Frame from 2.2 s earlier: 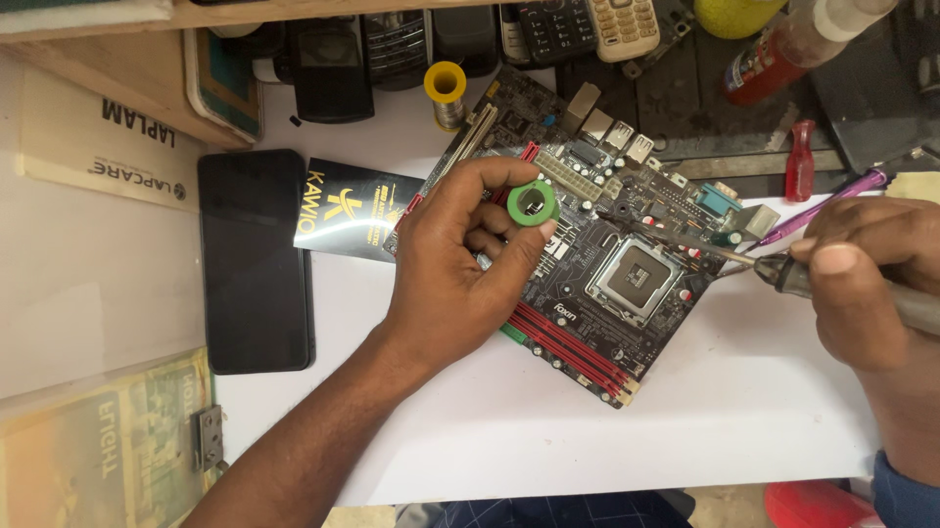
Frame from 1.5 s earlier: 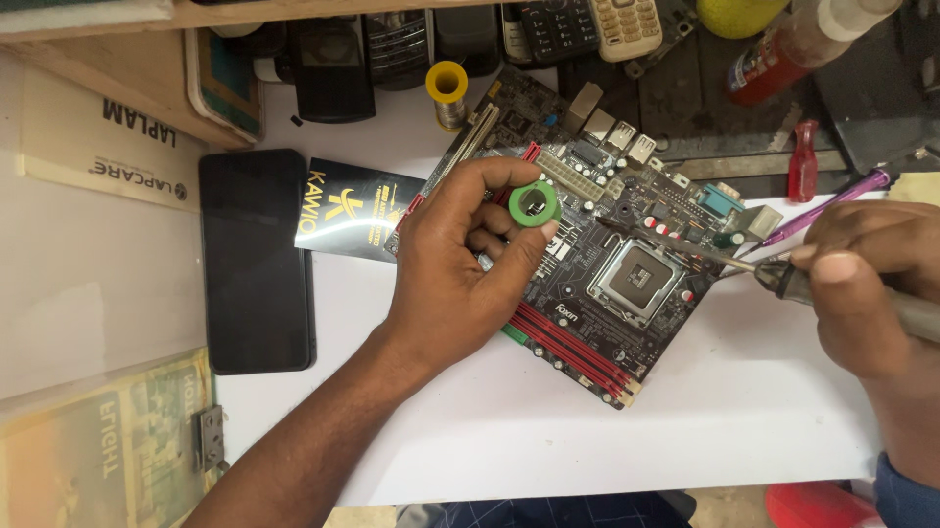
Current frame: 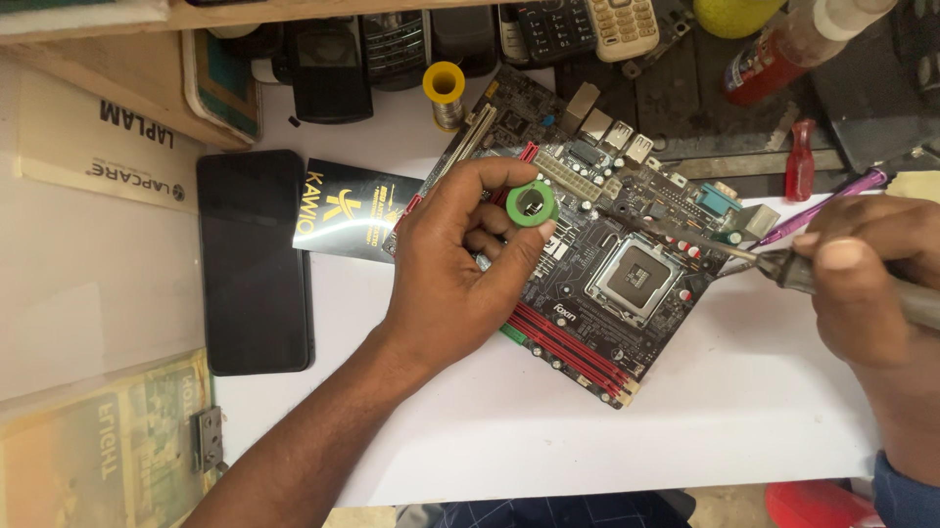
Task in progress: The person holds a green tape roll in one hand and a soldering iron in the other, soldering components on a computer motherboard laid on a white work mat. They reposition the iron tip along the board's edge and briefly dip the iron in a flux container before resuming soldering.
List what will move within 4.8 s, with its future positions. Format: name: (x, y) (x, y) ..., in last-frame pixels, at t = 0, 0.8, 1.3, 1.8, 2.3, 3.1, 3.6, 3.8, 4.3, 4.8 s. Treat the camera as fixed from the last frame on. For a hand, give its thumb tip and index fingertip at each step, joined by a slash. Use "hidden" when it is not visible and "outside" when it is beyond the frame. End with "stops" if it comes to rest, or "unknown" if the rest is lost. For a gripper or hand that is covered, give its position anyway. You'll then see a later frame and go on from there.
green solder wire spool: (529, 202) (534, 202) (532, 203) (533, 203) (534, 204) (550, 217) (558, 224) stops
soldering iron with gray handle: (778, 265) (785, 268) (789, 252) (804, 228) (802, 227) (826, 210) (816, 214) stops
left hand: (544, 228)/(534, 183) (545, 230)/(536, 181) (544, 228)/(534, 182) (545, 228)/(536, 183) (546, 231)/(533, 181) (563, 245)/(546, 197) (569, 253)/(556, 205) stops
right hand: (837, 243)/(845, 265) (848, 254)/(854, 268) (863, 233)/(852, 250) (900, 197)/(856, 233) (902, 191)/(869, 230) outside/(869, 224) (931, 164)/(860, 224) (933, 167)/(862, 224) (939, 155)/(859, 221) (937, 147)/(852, 219)

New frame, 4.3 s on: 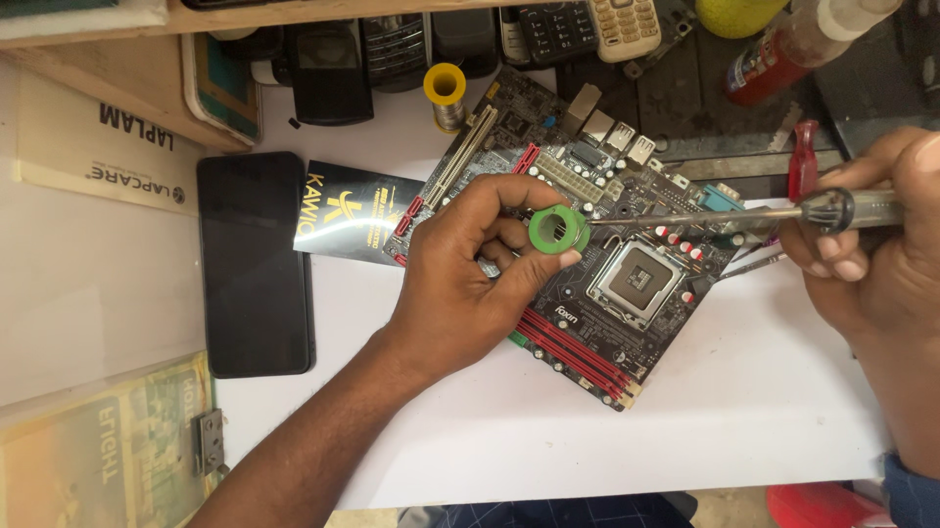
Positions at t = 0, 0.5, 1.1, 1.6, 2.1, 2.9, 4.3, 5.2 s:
green solder wire spool: (557, 230) (558, 232) (551, 226) (542, 218) stops
soldering iron with gray handle: (815, 211) (814, 210) (829, 200) (824, 223) (802, 255) (782, 261) (768, 286) (770, 286)
left hand: (568, 256)/(553, 212) (567, 257)/(552, 213) (564, 251)/(547, 207) (553, 245)/(540, 199) stops
right hand: (937, 155)/(857, 221) (935, 147)/(850, 219) outside/(866, 205) (928, 188)/(879, 228) (876, 234)/(865, 257) (834, 243)/(851, 270) (794, 263)/(831, 271) (808, 266)/(840, 267)

